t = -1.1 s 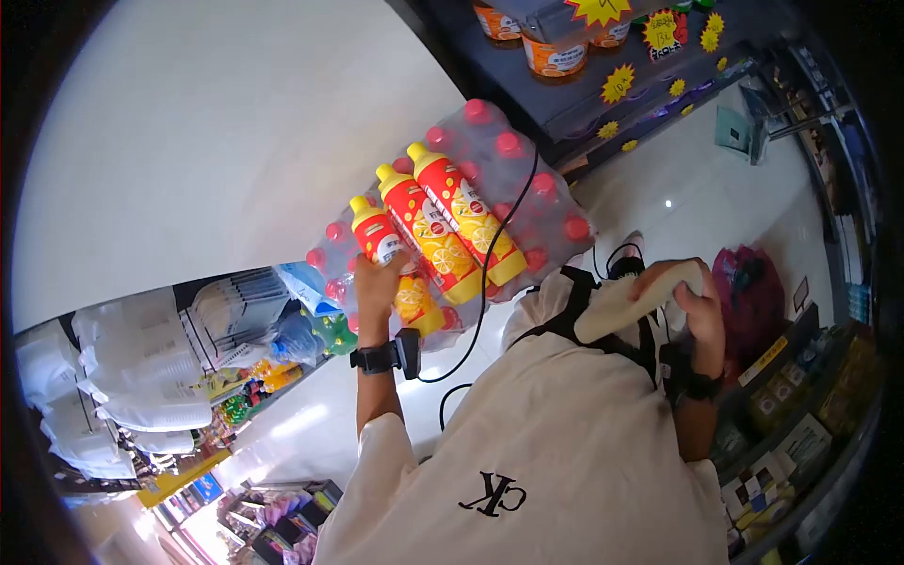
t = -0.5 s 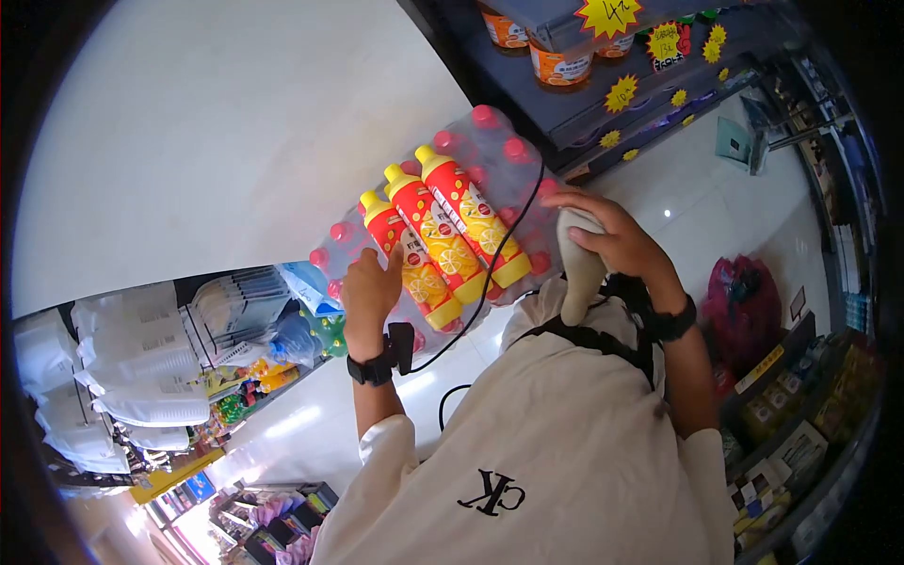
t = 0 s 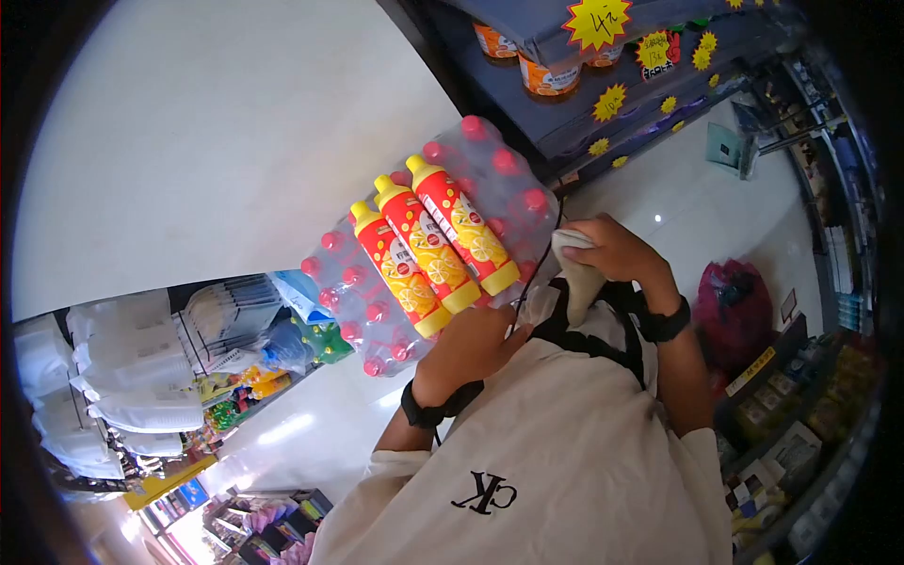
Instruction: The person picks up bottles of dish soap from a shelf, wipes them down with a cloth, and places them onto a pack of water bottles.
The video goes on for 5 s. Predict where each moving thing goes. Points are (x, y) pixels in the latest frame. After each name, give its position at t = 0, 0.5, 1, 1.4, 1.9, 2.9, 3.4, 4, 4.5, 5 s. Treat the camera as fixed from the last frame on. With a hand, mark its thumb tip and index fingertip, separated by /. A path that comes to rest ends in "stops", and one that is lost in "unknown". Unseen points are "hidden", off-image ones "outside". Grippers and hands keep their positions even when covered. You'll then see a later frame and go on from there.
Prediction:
red and yellow dish soap bottle: hidden hidden outside outside outside (620, 395) (610, 380) (683, 332) (674, 286) (683, 272)
beige cloth: (578, 271) (600, 290) (722, 279) (742, 283) (754, 283) (708, 278) (723, 302) (771, 352) (715, 382) (668, 382)
left hand: (527, 332)/(507, 325) (563, 321)/(543, 311) (625, 240)/(629, 232) outside outside (636, 286)/(669, 293) (601, 313)/(652, 338) (697, 353)/(704, 301) (668, 292)/(681, 276) (662, 295)/(686, 322)
right hand: (565, 257)/(560, 237) (581, 271)/(569, 245) (733, 259)/(727, 259) (760, 266)/(752, 260) (775, 275)/(767, 267) (677, 408)/(664, 358) (635, 403)/(659, 349) (738, 413)/(756, 347) (658, 461)/(675, 424) (632, 449)/(633, 437)

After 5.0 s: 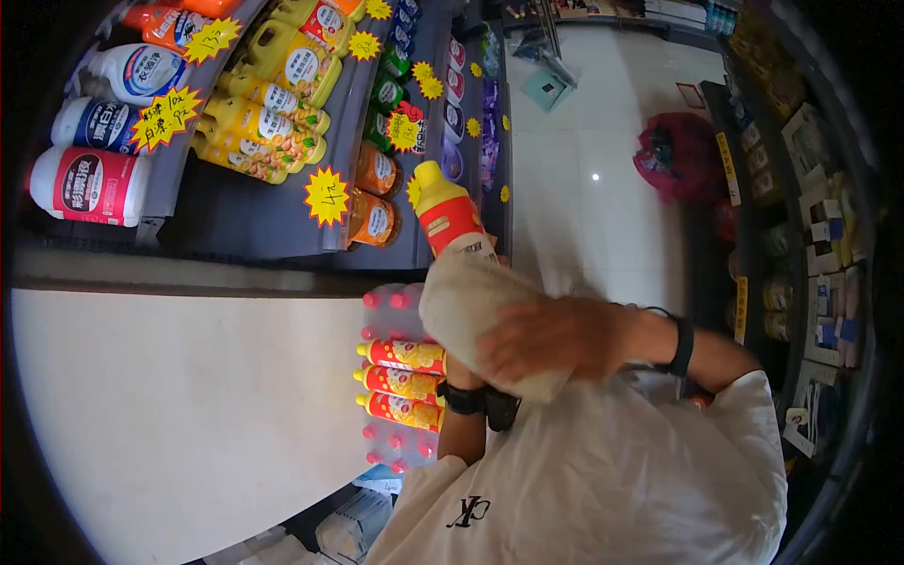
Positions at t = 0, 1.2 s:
red and yellow dish soap bottle: (466, 254) (446, 311)
beige cloth: (487, 319) (502, 392)
left hand: (451, 285)/(492, 272) (385, 341)/(422, 288)
right hand: (546, 371)/(498, 368) (557, 406)/(526, 403)

